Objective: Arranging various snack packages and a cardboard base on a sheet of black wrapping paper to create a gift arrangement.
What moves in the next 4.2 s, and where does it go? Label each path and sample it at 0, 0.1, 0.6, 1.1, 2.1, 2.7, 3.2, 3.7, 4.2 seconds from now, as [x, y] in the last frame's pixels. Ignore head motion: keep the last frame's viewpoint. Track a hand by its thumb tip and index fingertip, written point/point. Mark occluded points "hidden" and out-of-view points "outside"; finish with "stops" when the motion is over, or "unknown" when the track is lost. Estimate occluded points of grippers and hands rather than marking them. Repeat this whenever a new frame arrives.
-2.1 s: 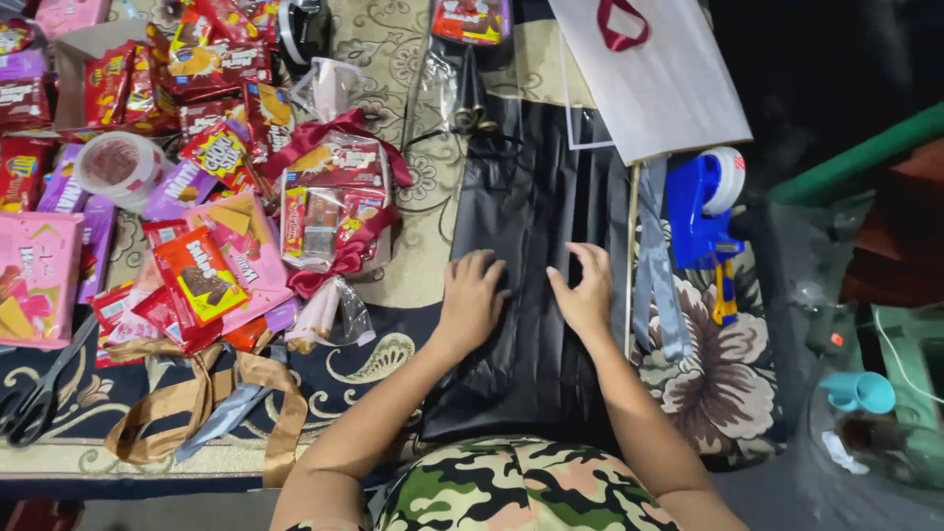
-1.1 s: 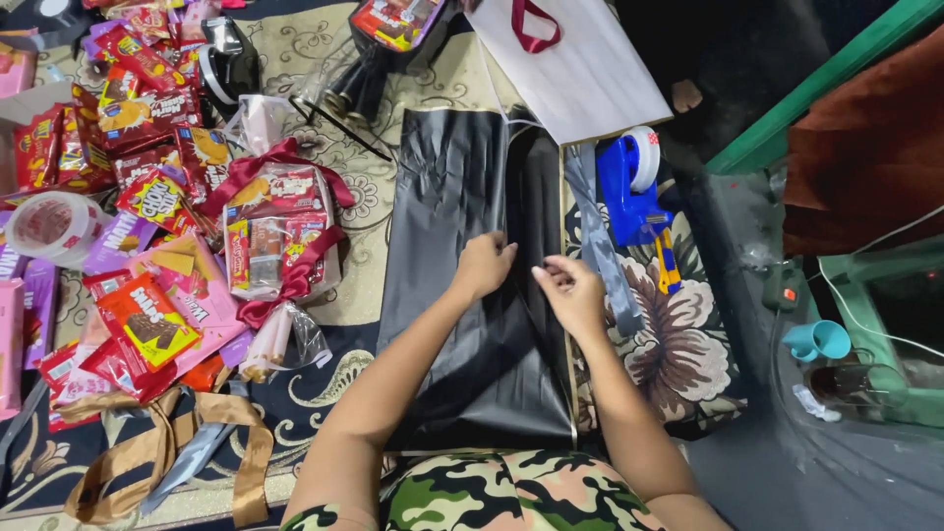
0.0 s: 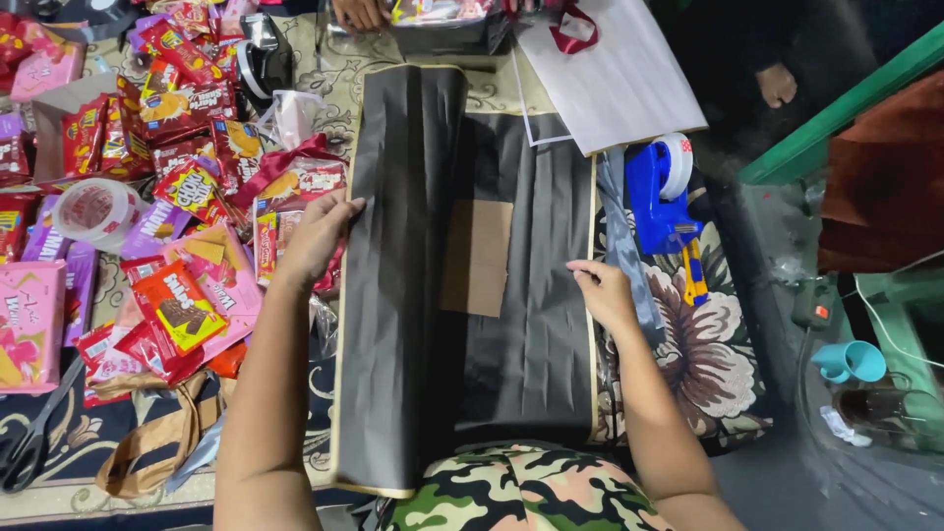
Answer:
black wrapping paper with gold border: [465, 280] [471, 288] [492, 287] [490, 290] [501, 271] [493, 280] [474, 282] [467, 286] [461, 284]
left hand: [359, 205]/[356, 215] [382, 202]/[378, 218] [580, 262]/[554, 272] [542, 252]/[542, 263] [496, 242]/[489, 237] [407, 273]/[398, 269] [393, 210]/[389, 200] [494, 386]/[494, 339] [473, 347]/[477, 350]
right hand: [578, 274]/[568, 263] [586, 276]/[565, 256] [576, 285]/[589, 237] [570, 272]/[579, 244] [576, 227]/[554, 233] [598, 236]/[582, 240] [490, 368]/[511, 372] [525, 371]/[523, 326] [525, 352]/[526, 348]

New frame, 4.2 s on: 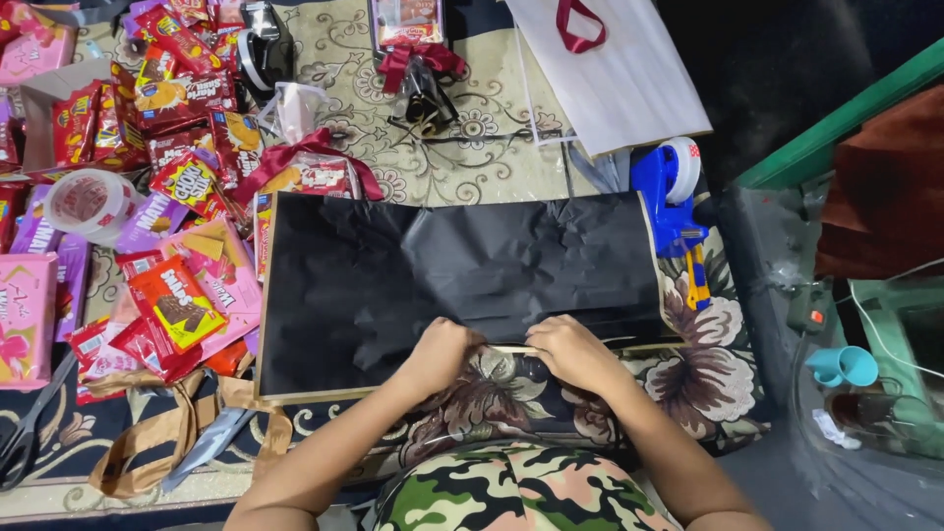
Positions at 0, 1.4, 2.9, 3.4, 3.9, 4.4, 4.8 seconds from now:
black wrapping paper with gold border: [465, 283] [456, 258] [453, 254] [454, 283] stops
brown cardboard base: hidden [475, 278] [468, 278] [480, 312] [482, 321] stops
left hand: [477, 347]/[481, 351] [530, 438]/[522, 383] [445, 406]/[460, 384] [465, 428]/[462, 443] [477, 275]/[476, 227] [486, 286]/[471, 241] [425, 238]/[389, 208]
right hand: [529, 354]/[531, 350] [536, 97]/[535, 99] [447, 307]/[457, 230] [459, 332]/[462, 261] [475, 239]/[488, 188] [470, 267]/[477, 221] [471, 263]/[478, 223]

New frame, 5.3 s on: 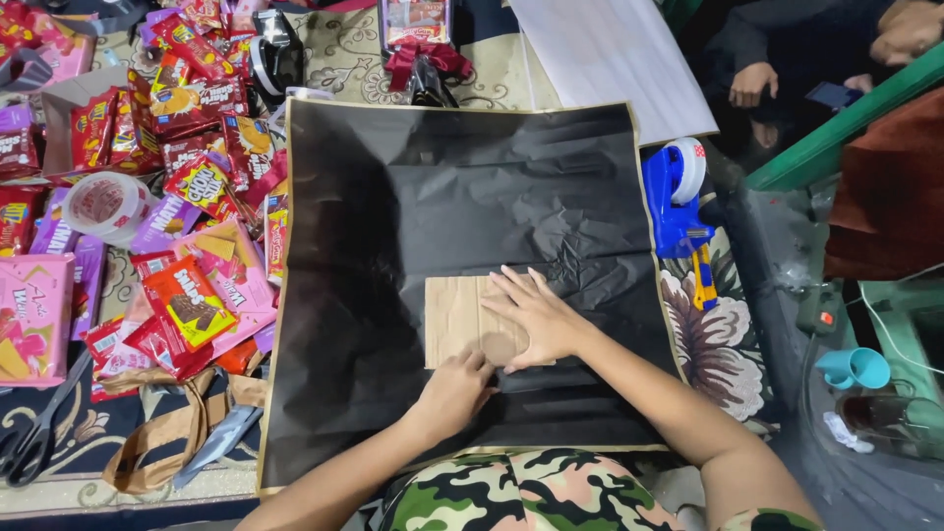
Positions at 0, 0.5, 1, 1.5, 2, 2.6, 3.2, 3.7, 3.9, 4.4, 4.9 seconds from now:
brown cardboard base: [488, 322] [475, 278] [474, 267] stops
left hand: [492, 390]/[492, 369] [482, 388]/[481, 389] [466, 301]/[448, 264] [476, 310]/[448, 269] [475, 308]/[447, 268] [470, 308]/[446, 270] [467, 309]/[446, 271] [464, 304]/[446, 270] [462, 299]/[443, 268] stops
right hand: [507, 373]/[481, 299] [490, 323]/[466, 256] [512, 288]/[528, 239] [523, 309]/[531, 279] [523, 307]/[530, 277] [523, 308]/[529, 280] [524, 308]/[528, 282] [524, 307]/[529, 282] [525, 308]/[529, 281] [525, 297]/[532, 275] [525, 297]/[531, 274]

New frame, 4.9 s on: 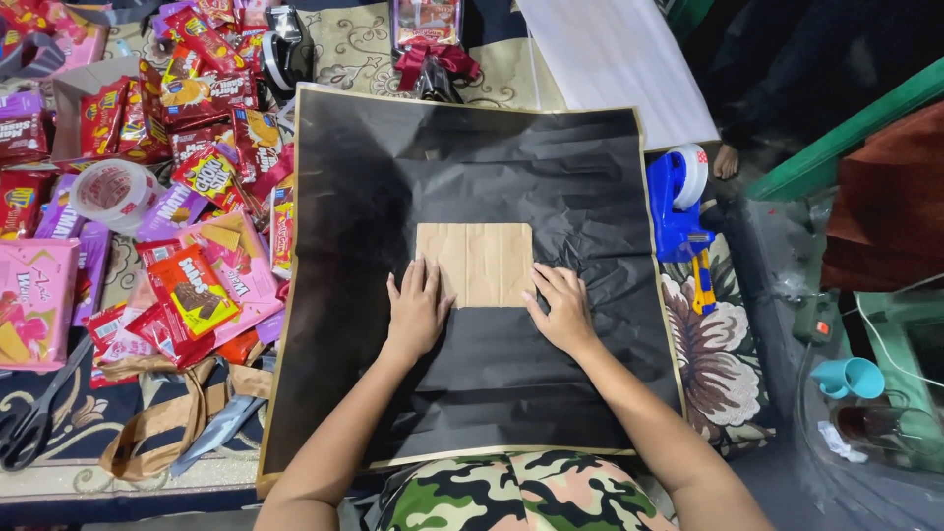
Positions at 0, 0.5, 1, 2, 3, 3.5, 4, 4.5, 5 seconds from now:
left hand: [454, 298]/[436, 265] [465, 299]/[449, 266] [434, 290]/[429, 268] [433, 292]/[430, 271] [475, 280]/[471, 252] [483, 282]/[470, 248] [345, 251]/[327, 224] [201, 323]/[192, 312] [224, 322]/[147, 324]
right hand: [524, 295]/[531, 272] [523, 295]/[530, 272] [524, 299]/[533, 273] [525, 306]/[530, 277] [510, 269]/[500, 249] [489, 271]/[506, 234] [491, 276]/[507, 236] [330, 259]/[315, 256] [283, 291]/[273, 289]

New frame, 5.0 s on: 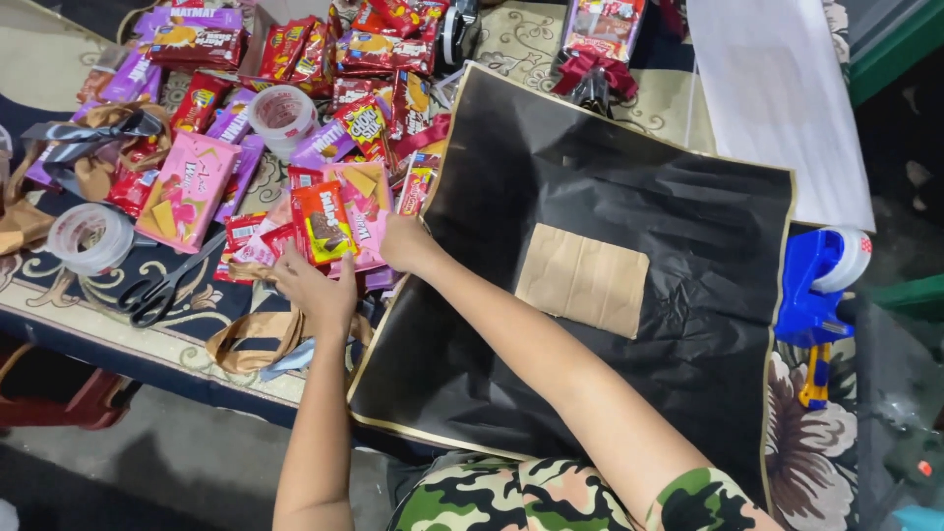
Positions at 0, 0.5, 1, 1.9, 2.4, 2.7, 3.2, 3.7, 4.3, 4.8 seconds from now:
pink wafer pack: [361, 214] [356, 207] [378, 140] [594, 259] [591, 260] stops
purple Matmat snack pack: [379, 276] [379, 276] [379, 276] [379, 276] [379, 276] [379, 276] [379, 276] [368, 236] [355, 239] [347, 209]
orange and yellow snack pack: [326, 223] [321, 219] [352, 231] stops
left hand: [350, 257]/[292, 239] [339, 259]/[290, 238] [326, 233]/[274, 215] [558, 272]/[537, 236] [564, 274]/[538, 240] [562, 279]/[537, 242] [384, 222]/[376, 203] [338, 274]/[331, 272] [344, 265]/[331, 263] [319, 257]/[314, 234]
right hand: [400, 246]/[390, 241] [360, 228]/[385, 213] [413, 176]/[413, 162] [629, 260]/[654, 245] [625, 260]/[654, 246] [626, 263]/[660, 245] [469, 233]/[466, 213] [368, 265]/[369, 259] [364, 233]/[371, 221] [368, 176]/[399, 145]

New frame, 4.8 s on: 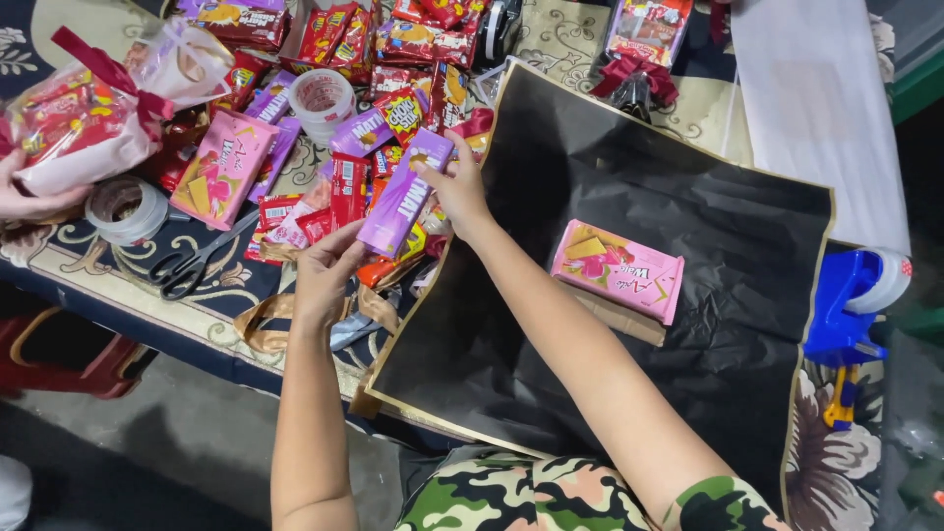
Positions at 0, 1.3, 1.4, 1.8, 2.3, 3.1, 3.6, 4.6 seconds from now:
purple Matmat snack pack: [406, 193] [651, 229] [652, 254] [621, 315] [615, 319] [616, 329] hidden hidden
red Ritz cracker pack: [348, 192] [364, 163] [415, 144] [639, 281] [625, 294] [621, 313] [608, 309] [618, 309]
left hand: [365, 240]/[361, 218] [352, 188]/[343, 180] [392, 185]/[391, 163] [579, 286]/[616, 254] [581, 299]/[611, 263] [588, 334]/[615, 268] [568, 316]/[583, 256] [579, 321]/[586, 268]
right hand: [416, 163]/[447, 134] [699, 229]/[724, 237] [698, 259]/[729, 253] [664, 322]/[683, 311] [622, 335]/[665, 311] [627, 340]/[639, 302] [628, 346]/[636, 304] [647, 359]/[686, 287]

